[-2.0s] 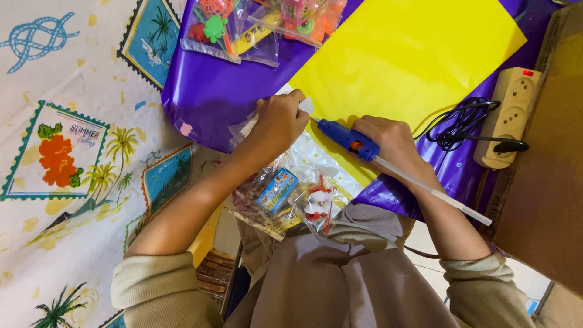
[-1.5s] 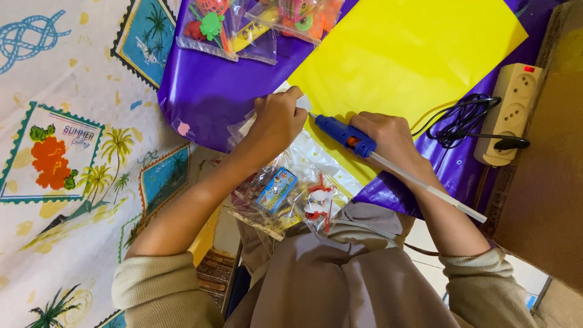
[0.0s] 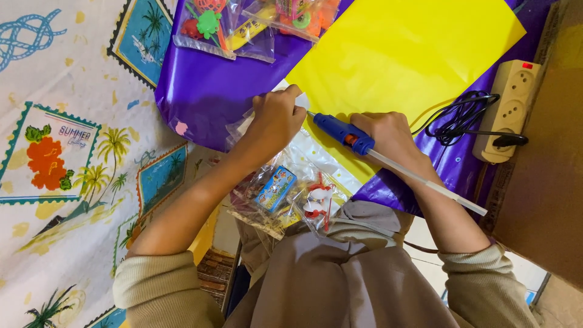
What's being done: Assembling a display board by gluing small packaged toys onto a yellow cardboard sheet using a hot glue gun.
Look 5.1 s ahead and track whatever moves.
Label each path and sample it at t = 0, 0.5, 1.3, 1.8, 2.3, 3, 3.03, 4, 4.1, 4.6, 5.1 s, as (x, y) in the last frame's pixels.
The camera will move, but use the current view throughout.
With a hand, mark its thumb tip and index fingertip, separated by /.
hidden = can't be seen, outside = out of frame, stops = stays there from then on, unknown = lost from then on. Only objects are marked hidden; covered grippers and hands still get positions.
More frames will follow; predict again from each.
blue hot glue gun: (346, 135) (348, 136) (349, 139) (342, 127) (376, 129) (382, 124) (382, 124) (369, 143) (365, 144) (350, 142) (348, 140)
clear packet with green toy box and white header: (243, 129) (244, 130) (244, 130) (244, 131) (253, 137) (254, 136) (254, 136) (253, 133) (253, 132) (247, 129) (247, 128)
left hand: (302, 107)/(300, 94) (303, 109)/(301, 95) (300, 107)/(299, 96) (300, 113)/(301, 107) (304, 139)/(301, 114) (303, 144)/(306, 112) (303, 142)/(307, 110) (305, 127)/(308, 127) (308, 122)/(307, 126) (306, 114)/(302, 112) (306, 113)/(301, 112)
right hand: (353, 138)/(356, 131) (353, 142)/(356, 135) (356, 144)/(360, 137) (349, 143)/(362, 141) (377, 150)/(386, 138) (376, 137)/(389, 138) (376, 137)/(389, 137) (369, 159)/(378, 147) (365, 160)/(374, 147) (355, 156)/(357, 142) (355, 152)/(357, 142)

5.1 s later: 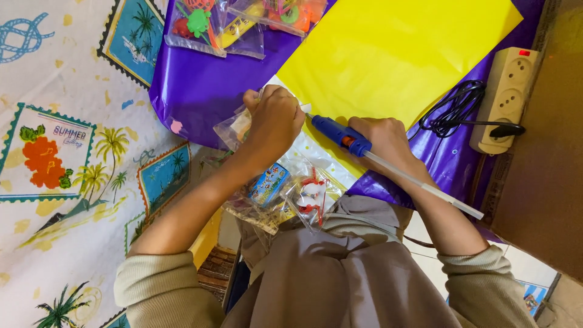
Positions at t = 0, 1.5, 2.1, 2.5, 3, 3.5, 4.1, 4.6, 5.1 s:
blue hot glue gun: (343, 136) (345, 137) (342, 131) (343, 134) (376, 94) stops
clear packet with green toy box and white header: (241, 128) (240, 128) (239, 129) (242, 133) (256, 137) (261, 129) (266, 127) stops
left hand: (299, 110)/(294, 109) (301, 108)/(295, 105) (299, 107)/(294, 103) (304, 121)/(306, 112) (299, 149)/(302, 118) (296, 100)/(277, 70) (291, 100)/(272, 72) (294, 97)/(272, 63) (298, 96)/(276, 70)
right hand: (350, 147)/(352, 137) (354, 150)/(359, 143) (346, 149)/(359, 143) (367, 146)/(362, 132) (395, 109)/(390, 81) (321, 130)/(299, 103) (323, 136)/(307, 109) (328, 136)/(313, 114) (318, 135)/(304, 111)

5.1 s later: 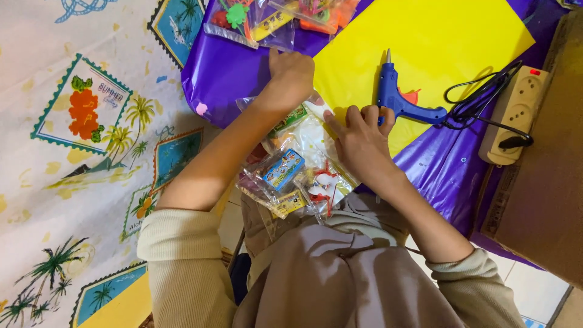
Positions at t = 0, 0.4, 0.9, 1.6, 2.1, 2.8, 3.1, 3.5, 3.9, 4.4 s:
clear packet with green toy box and white header: (291, 118) (289, 115) (282, 114) (303, 105) stops
large open cardboard box: (547, 173) (547, 173) (547, 173) (547, 173) (547, 173) (547, 173) (547, 173) (530, 180) (523, 181) (518, 182)
left hand: (318, 104)/(300, 79) (314, 97)/(297, 71) (304, 90)/(289, 78) (342, 71)/(343, 60) (527, 191)/outside (509, 217)/(546, 208) (486, 209)/(541, 210) (490, 213)/(540, 216) stops
right hand: (338, 137)/(327, 113) (343, 138)/(330, 116) (343, 145)/(330, 122) (399, 173)/(390, 157) (538, 260)/(537, 242) (508, 212)/(528, 192) outside (516, 194)/(522, 166) outside outside

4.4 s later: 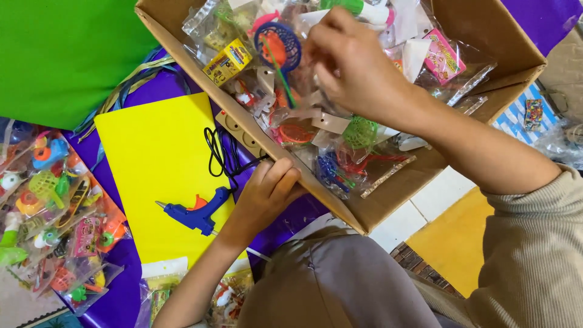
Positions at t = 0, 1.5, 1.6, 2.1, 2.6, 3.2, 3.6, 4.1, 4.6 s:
large open cardboard box: (342, 87) (341, 96) (342, 97) (331, 94) (316, 89) (308, 71) (319, 73) (326, 73) (329, 68)
clear packet with purple toy car: hidden hidden hidden hidden hidden hidden (378, 130) (353, 137) (339, 145)
packet with yellow toy box: (228, 62) (228, 62) (228, 62) (297, 52) (311, 60) stops
packet with orange toy box: (313, 161) (313, 161) (313, 161) (343, 130) (364, 110) (340, 104) stops
left hand: (304, 184)/(299, 169) (309, 183)/(302, 173) (308, 182)/(302, 173) (305, 179)/(300, 169) (302, 179)/(294, 168) (303, 179)/(294, 164) (309, 179)/(302, 162) (327, 196)/(306, 158) (356, 156)/(346, 127)
right hand: (324, 59)/(313, 56) (357, 167)/(371, 171) (367, 193)/(372, 193) (324, 124)/(296, 122) (395, 127)/(398, 127) (413, 132)/(423, 125) (392, 132)/(387, 135) (380, 123)/(357, 122) (435, 32)/(461, 9)

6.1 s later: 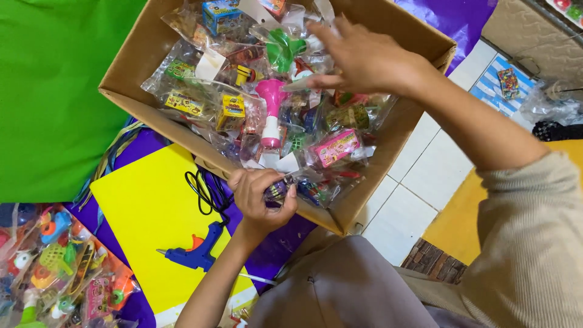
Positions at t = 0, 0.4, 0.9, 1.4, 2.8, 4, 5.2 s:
blue hot glue gun: (194, 256) (194, 256) (194, 256) (194, 256) (194, 256) (205, 251) (221, 278)
large open cardboard box: (278, 96) (277, 95) (277, 98) (276, 103) (286, 79) stops
clear packet with purple toy car: (278, 190) (276, 196) (276, 198) (269, 201) (215, 303) outside outside
packet with green toy trumpet: (285, 50) (264, 87) (215, 135) (255, 108) (224, 160) hidden hidden
packet with pink toy trumpet: (271, 108) (259, 137) (238, 135) (218, 132) (218, 132) hidden hidden
left hand: (291, 182)/(278, 176) (294, 192)/(281, 181) (294, 193)/(279, 182) (287, 194)/(273, 184) (206, 314)/(201, 305) outside outside
right hand: (309, 86)/(310, 21) (310, 126)/(286, 85) (309, 169)/(244, 161) (302, 144)/(271, 128) (221, 276)/(218, 283) (223, 242)/(193, 248) (229, 285)/(227, 280)

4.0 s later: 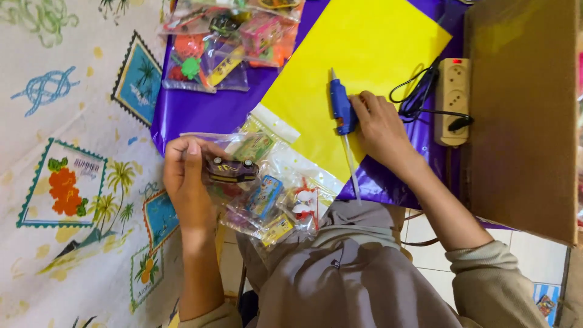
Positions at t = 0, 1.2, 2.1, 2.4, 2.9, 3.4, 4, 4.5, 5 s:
blue hot glue gun: (343, 108) (335, 142) (333, 140) stops
clear packet with purple toy car: (231, 169) (239, 188) (230, 189) (214, 193) (209, 196) (211, 196) (213, 196) stops
left hand: (189, 143)/(203, 147) (210, 152)/(219, 153) (195, 156)/(206, 160) (175, 165)/(184, 171) (171, 172)/(180, 175) (174, 170)/(183, 172) (175, 170)/(185, 173) (177, 168)/(187, 171) (179, 168)/(189, 170)
right hand: (364, 125)/(350, 95) (333, 154)/(340, 151) (332, 151)/(339, 148) stops

